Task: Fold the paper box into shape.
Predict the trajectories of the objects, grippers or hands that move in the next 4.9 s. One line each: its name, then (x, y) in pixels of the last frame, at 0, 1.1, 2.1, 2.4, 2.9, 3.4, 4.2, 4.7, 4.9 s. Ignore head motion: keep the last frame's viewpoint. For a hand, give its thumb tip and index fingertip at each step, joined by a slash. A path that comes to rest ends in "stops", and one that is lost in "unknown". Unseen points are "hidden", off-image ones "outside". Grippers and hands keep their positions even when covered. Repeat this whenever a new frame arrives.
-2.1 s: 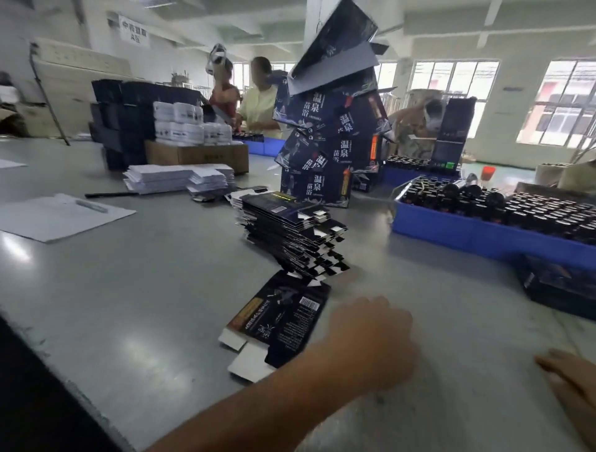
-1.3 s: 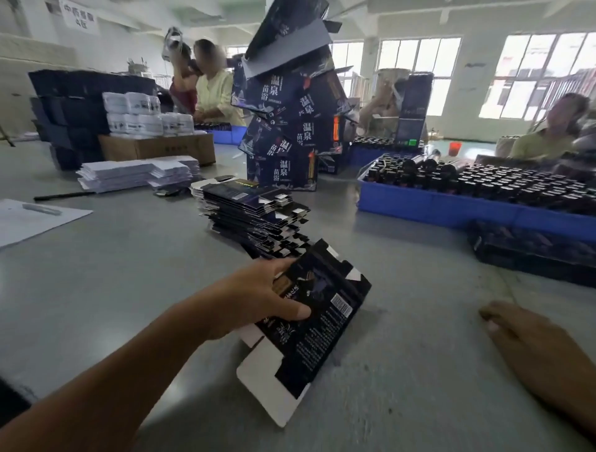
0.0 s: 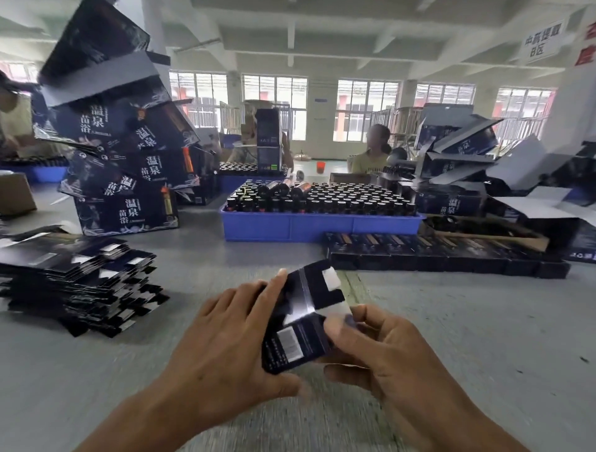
dark blue paper box: (296, 319) (299, 339) (293, 333) (294, 332) (291, 324) (290, 327) (301, 331) (311, 335) (308, 334)
left hand: (321, 396)/(285, 259) (303, 372)/(292, 293) (296, 369)/(313, 324) (296, 369)/(311, 324) (288, 354)/(310, 312) (292, 361)/(317, 321) (308, 375)/(306, 287) (316, 380)/(315, 296) (313, 379)/(313, 294)
right hand: (328, 326)/(318, 319) (334, 334)/(351, 319) (338, 336)/(341, 291) (340, 336)/(321, 309) (319, 356)/(318, 313) (326, 356)/(330, 302) (330, 343)/(328, 324) stops

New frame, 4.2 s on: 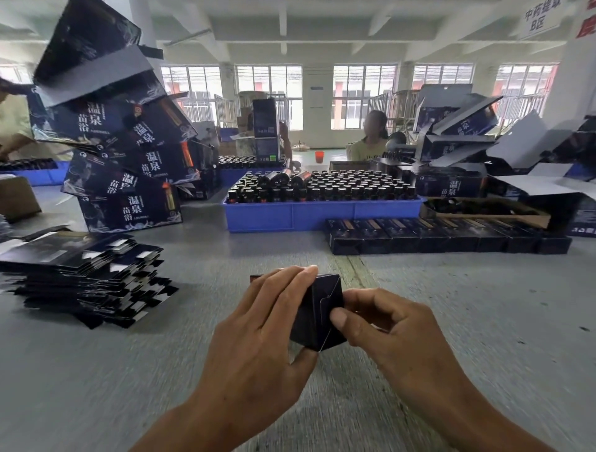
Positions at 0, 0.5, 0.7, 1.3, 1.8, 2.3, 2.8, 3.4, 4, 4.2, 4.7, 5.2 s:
dark blue paper box: (307, 309) (317, 313) (315, 312) (313, 290) (311, 312) (319, 330) (317, 333) stops
left hand: (316, 351)/(310, 268) (324, 355)/(320, 276) (321, 355)/(317, 274) (307, 333)/(320, 271) (300, 305)/(287, 261) (307, 320)/(282, 262) (303, 317)/(304, 280) (293, 298)/(305, 282) (294, 297)/(305, 288) (286, 287)/(307, 284) (296, 292)/(295, 266) (291, 301)/(302, 278)
right hand: (336, 319)/(333, 302) (335, 314)/(335, 308) (336, 316)/(335, 305) (339, 326)/(346, 277) (318, 346)/(323, 308) (334, 339)/(339, 276) (337, 323)/(352, 260) (356, 307)/(336, 276) (363, 294)/(344, 265) (359, 299)/(346, 270) (360, 300)/(343, 269) (359, 303)/(342, 286)

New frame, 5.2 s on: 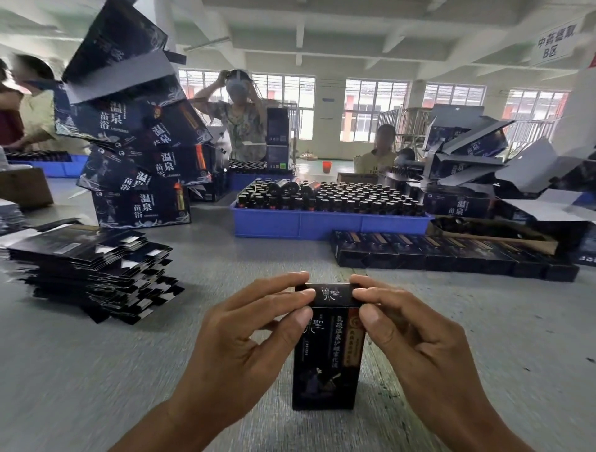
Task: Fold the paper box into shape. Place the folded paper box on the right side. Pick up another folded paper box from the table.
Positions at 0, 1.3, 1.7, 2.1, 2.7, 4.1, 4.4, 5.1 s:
dark blue paper box: (328, 348) (311, 299) (319, 254) (319, 244) stops
dark blue paper box: (67, 240) (67, 240) (67, 240) (67, 240) (67, 240) hidden (297, 297) (309, 332)
left hand: (304, 310)/(315, 289) (266, 317)/(262, 313) (277, 323)/(269, 312) (281, 324)/(270, 310) unknown
right hand: (370, 317)/(354, 299) (313, 328)/(309, 298) (320, 268)/(321, 253) (313, 262)/(321, 240) unknown

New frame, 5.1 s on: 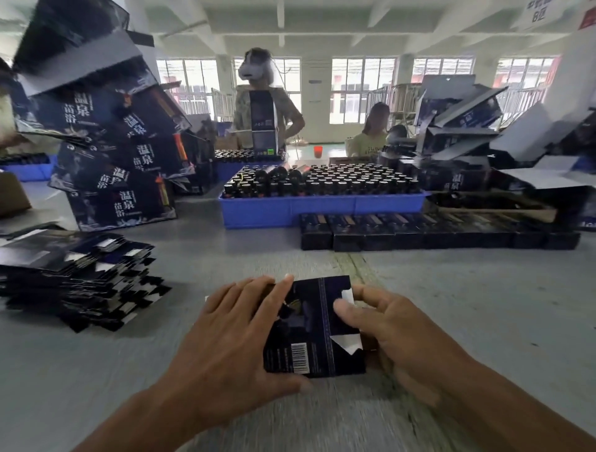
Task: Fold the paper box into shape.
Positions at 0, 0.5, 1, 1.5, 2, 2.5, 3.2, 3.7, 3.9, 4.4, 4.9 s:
dark blue paper box: (303, 326) (290, 320) (299, 318) (298, 310) (293, 311) (291, 311) (285, 306) (289, 308) (288, 305) (300, 310) (307, 310)
left hand: (317, 385)/(288, 271) (295, 348)/(274, 288) (313, 359)/(290, 272) (309, 349)/(319, 281) (295, 346)/(304, 296) (285, 353)/(300, 305) (278, 345)/(301, 298) (283, 341)/(306, 300) (283, 338)/(301, 297) (306, 345)/(302, 265) (315, 345)/(312, 269)
right hand: (332, 301)/(321, 297) (338, 305)/(339, 283) (328, 314)/(325, 283) (332, 304)/(327, 261) (333, 305)/(342, 262) (332, 313)/(320, 274) (309, 341)/(308, 284) (320, 333)/(323, 280) (334, 318)/(318, 288) (329, 314)/(322, 299) (328, 310)/(323, 300)

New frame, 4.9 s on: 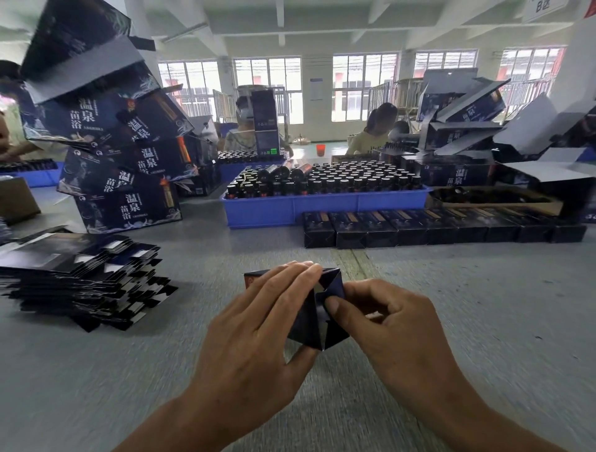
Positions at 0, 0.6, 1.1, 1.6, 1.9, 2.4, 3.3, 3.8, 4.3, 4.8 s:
dark blue paper box: (309, 306) (297, 299) (306, 294) (310, 313) (306, 314) (301, 319) (301, 324) stops
left hand: (318, 340)/(314, 265) (311, 339)/(319, 265) (283, 290)/(262, 244) (292, 310)/(286, 273) (290, 312)/(282, 272) (275, 292)/(264, 266) (276, 296)/(288, 268) (273, 288)/(289, 272) (273, 285)/(288, 276) (277, 291)/(272, 248)
right hand: (330, 305)/(325, 296) (313, 321)/(323, 265) (316, 364)/(314, 316) (334, 307)/(340, 263) (336, 314)/(337, 269) (313, 319)/(327, 271) (345, 294)/(332, 246) (346, 288)/(323, 261) (347, 287)/(339, 248) (348, 285)/(333, 253)

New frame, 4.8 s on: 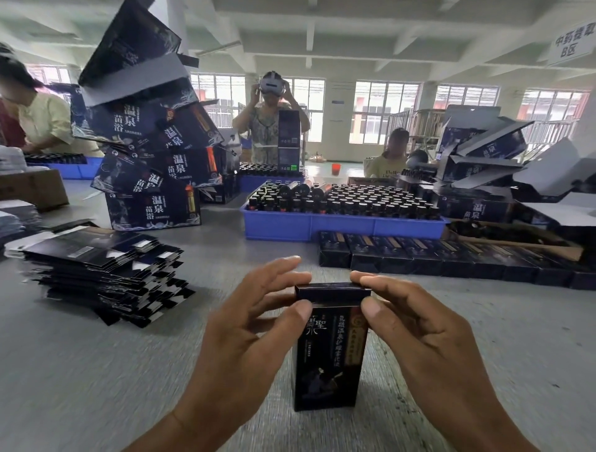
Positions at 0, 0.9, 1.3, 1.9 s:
dark blue paper box: (329, 347) (329, 346) (320, 329) (296, 322)
left hand: (307, 309)/(306, 267) (305, 310)/(313, 298) (306, 333)/(295, 266) (267, 298)/(250, 253)
right hand: (375, 310)/(362, 278) (365, 310)/(352, 296) (342, 336)/(353, 275) (314, 367)/(306, 313)

